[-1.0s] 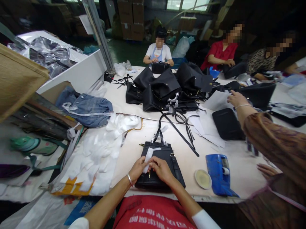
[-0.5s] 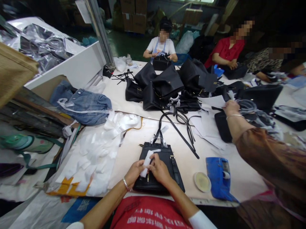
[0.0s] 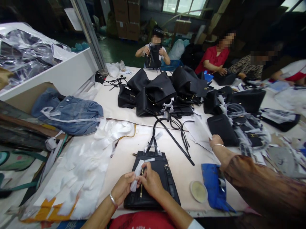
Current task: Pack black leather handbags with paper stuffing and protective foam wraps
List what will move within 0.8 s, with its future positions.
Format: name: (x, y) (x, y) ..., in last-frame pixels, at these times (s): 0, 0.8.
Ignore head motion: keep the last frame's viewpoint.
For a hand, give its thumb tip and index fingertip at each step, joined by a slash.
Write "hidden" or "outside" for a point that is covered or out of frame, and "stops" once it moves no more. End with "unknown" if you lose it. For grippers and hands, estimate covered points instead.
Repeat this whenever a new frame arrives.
right hand: (140, 177)/(143, 169) (145, 169)/(143, 163)

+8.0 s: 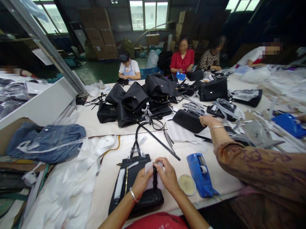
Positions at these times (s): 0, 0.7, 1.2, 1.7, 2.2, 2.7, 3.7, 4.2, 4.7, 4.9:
black leather handbag with gold zipper: (135, 186) (136, 186) (136, 186) (135, 188) (135, 189) (134, 189) stops
white foam wrap sheet: (151, 173) (149, 173) (150, 174) (155, 175) (156, 176) (157, 176) (156, 176) (157, 178) (159, 176) (161, 177)
left hand: (153, 170)/(156, 165) (153, 170)/(154, 166) (156, 171)/(156, 165) (157, 168)/(158, 164) (157, 169)/(160, 165) (159, 168)/(161, 164) (159, 167)/(162, 172) (160, 170)/(164, 175) (163, 169)/(165, 173) (166, 170)/(167, 174)
right hand: (158, 165)/(156, 162) (158, 166)/(156, 163) (158, 165)/(157, 162) (162, 166)/(160, 168) (161, 167)/(161, 169) (161, 166)/(162, 169) (161, 167)/(159, 167) (161, 167)/(163, 170) (163, 168)/(162, 168) (166, 168)/(166, 170)

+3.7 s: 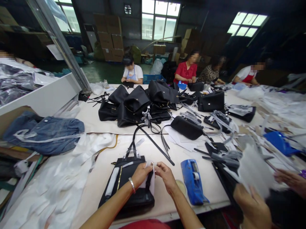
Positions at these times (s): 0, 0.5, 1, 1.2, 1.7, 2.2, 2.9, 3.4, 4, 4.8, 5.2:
black leather handbag with gold zipper: (126, 187) (127, 187) (125, 188) (126, 187) (127, 189) (128, 187) (129, 187) (132, 185) (132, 189) (146, 167) (130, 187)
white foam wrap sheet: (151, 175) (151, 177) (153, 175) (155, 177) (157, 173) (160, 174) (161, 175) (162, 175) (159, 179) (162, 177) (159, 175)
left hand: (154, 167)/(156, 172) (155, 169)/(158, 175) (158, 169)/(159, 173) (160, 170)/(161, 174) (159, 171)/(159, 173) (160, 176)/(164, 172) (162, 177)/(166, 173) (165, 175)/(160, 170) (164, 175)/(159, 171) (167, 175)/(161, 169) (164, 174)/(159, 169)
right hand: (156, 167)/(154, 167) (156, 167)/(158, 170) (158, 168)/(157, 168) (161, 169)/(160, 171) (162, 168)/(163, 172) (164, 168)/(165, 171) (166, 169)/(166, 170) (166, 174)/(167, 176) (207, 195)/(207, 202) (211, 207)/(211, 211) (187, 192)/(184, 191)

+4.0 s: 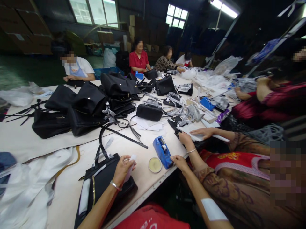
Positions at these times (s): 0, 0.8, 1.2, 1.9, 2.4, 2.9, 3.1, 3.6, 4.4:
black leather handbag with gold zipper: (104, 190) (115, 162) (101, 189) (99, 187) (103, 181) (104, 183) (105, 184) (103, 186) (103, 187)
white foam wrap sheet: (131, 165) (134, 163) (130, 163) (129, 157) (126, 164) (128, 163) (129, 165) (125, 167) (122, 169)
left hand: (134, 160)/(130, 159) (136, 159)/(132, 157) (133, 159)/(129, 158) (129, 157)/(126, 157) (126, 156)/(127, 156) (131, 157)/(128, 156) (128, 160)/(131, 159) (124, 165)/(130, 163) (126, 167)/(127, 166)
right hand: (172, 157)/(173, 162) (176, 164)/(176, 166) (155, 163)/(154, 164) (134, 156)/(132, 152) (131, 156)/(132, 152) (132, 155)/(131, 152) (132, 154)/(131, 151) (129, 170)/(129, 163) (128, 177)/(126, 165)

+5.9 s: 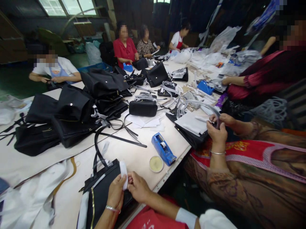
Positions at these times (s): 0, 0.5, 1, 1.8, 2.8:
black leather handbag with gold zipper: (103, 197) (102, 205) (105, 201) (102, 203) (98, 208)
left hand: (128, 175)/(129, 173) (130, 175)/(129, 170) (130, 178)/(129, 179) (129, 178)/(129, 180) (128, 178)/(126, 181)
right hand: (130, 185)/(127, 177) (128, 174)/(129, 176) (142, 168)/(140, 168) (175, 159)/(176, 163) (129, 177)/(126, 180)

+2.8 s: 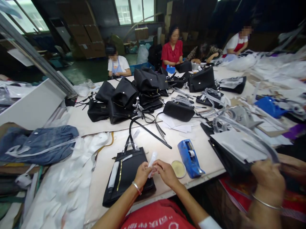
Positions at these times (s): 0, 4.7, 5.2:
right hand: (156, 166)/(153, 167) (110, 114)/(110, 109) unknown

